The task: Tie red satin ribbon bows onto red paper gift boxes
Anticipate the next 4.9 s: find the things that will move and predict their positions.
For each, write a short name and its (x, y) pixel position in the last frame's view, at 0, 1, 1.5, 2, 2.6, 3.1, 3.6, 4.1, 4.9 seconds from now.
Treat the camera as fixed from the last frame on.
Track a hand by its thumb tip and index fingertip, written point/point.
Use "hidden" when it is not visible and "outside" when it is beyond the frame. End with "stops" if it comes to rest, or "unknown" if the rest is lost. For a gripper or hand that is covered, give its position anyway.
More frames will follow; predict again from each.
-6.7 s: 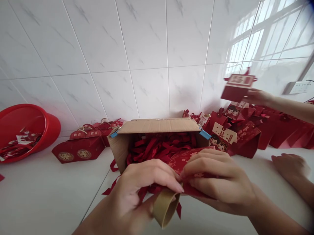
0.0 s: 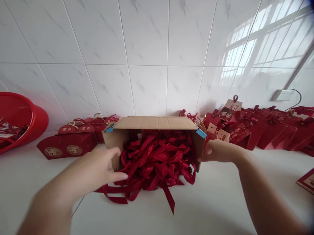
cardboard box of red ribbons: (155, 147) (159, 132) (160, 129) stops
loose bunch of red satin ribbons: (145, 183) (145, 183) (145, 183) (145, 183) (145, 183) (145, 183) (145, 183) (152, 169) (153, 169)
red gift box with gold emblem: (77, 146) (77, 146) (77, 146) (77, 146) (77, 146) (77, 146) (79, 147) (103, 143) (104, 146)
right hand: (201, 160)/(205, 162) (195, 132)/(195, 139) (190, 161)/(193, 157) (190, 134)/(185, 134) (180, 144)/(176, 138) (170, 158)/(167, 149) (168, 161)/(166, 155) (181, 177)/(184, 179) (120, 182)/(123, 166)

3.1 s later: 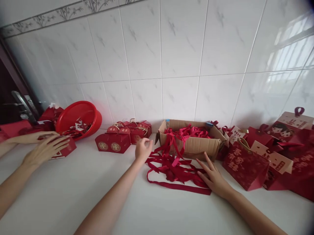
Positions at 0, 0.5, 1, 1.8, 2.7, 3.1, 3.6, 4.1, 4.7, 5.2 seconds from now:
loose bunch of red satin ribbons: (177, 173) (177, 173) (181, 178) (182, 178) (240, 194) (241, 191) stops
red gift box with gold emblem: (118, 143) (121, 143) (138, 143) (139, 146) (151, 139) (153, 130) (154, 130) (155, 135) (152, 136) (152, 136)
red gift box with white handle: (65, 148) (65, 148) (65, 148) (65, 148) (118, 140) (120, 140) (120, 140) (120, 140) (113, 146) (134, 138)
red gift box with gold rope handle: (139, 134) (139, 134) (139, 134) (139, 134) (139, 134) (139, 134) (142, 136) (133, 129) (133, 129) hidden
left hand: (151, 141)/(150, 140) (123, 147)/(116, 141) (139, 146)/(132, 138) (139, 151)/(131, 143) (141, 143)/(139, 137) (153, 136)/(152, 134) (143, 137)/(140, 131) (153, 139)/(149, 129) (118, 144)/(98, 138) (139, 143)/(126, 136)
right hand: (199, 170)/(195, 159) (198, 174)/(194, 166) (214, 197)/(218, 201) (150, 182)/(151, 168) (205, 177)/(204, 170) stops

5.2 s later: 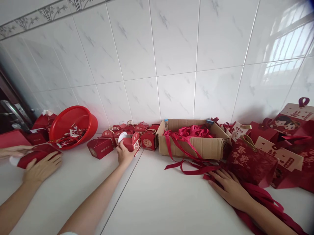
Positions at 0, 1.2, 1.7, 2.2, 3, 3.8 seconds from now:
red gift box with white handle: (132, 142) (136, 137) stops
red double-happiness box with red cord: (119, 136) (123, 139) (121, 145) (105, 170) (132, 160) (124, 151)
red gift box with gold rope handle: hidden hidden hidden (123, 152) (148, 153) (148, 153)
left hand: (137, 147)/(123, 141) (132, 128)/(129, 124) (129, 135)/(128, 133) (120, 153)/(118, 148) (139, 162)/(140, 147) (139, 164)/(140, 148)

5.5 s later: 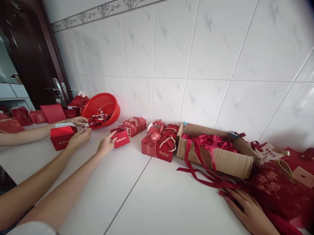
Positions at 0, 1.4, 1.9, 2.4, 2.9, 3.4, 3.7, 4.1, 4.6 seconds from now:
red petal-top box with gold emblem: (120, 138) (183, 163) stops
red double-happiness box with gold rope: (130, 127) (133, 127) (122, 126) (120, 166) (165, 160) (167, 156) stops
red gift box with white handle: (140, 124) (140, 124) (134, 120) (100, 160) (142, 158) (140, 155) (141, 155) (141, 148) (145, 149)
left hand: (118, 136)/(116, 132) (138, 116)/(137, 114) (128, 112)/(127, 109) (119, 138)/(114, 133) (152, 139)/(150, 137) (148, 132)/(150, 140) (136, 142)/(132, 129) (151, 163)/(157, 153) (179, 173)/(185, 161)

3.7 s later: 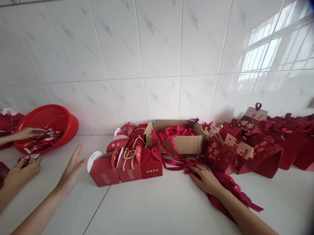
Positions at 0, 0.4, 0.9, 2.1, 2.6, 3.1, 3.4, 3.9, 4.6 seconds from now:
red gift box with white handle: (104, 170) (105, 162) (109, 162) stops
left hand: (93, 159)/(87, 145) (122, 173)/(123, 161) (146, 173)/(145, 161) (193, 195)/(196, 184) (193, 193)/(196, 183) (192, 191)/(196, 181) (192, 191)/(196, 181) (194, 194)/(196, 182) (194, 193)/(196, 181)
right hand: (191, 174)/(188, 169) (191, 173)/(188, 168) (192, 171)/(188, 165) (192, 171)/(188, 167) (193, 166)/(190, 167) (192, 170)/(188, 168) stops

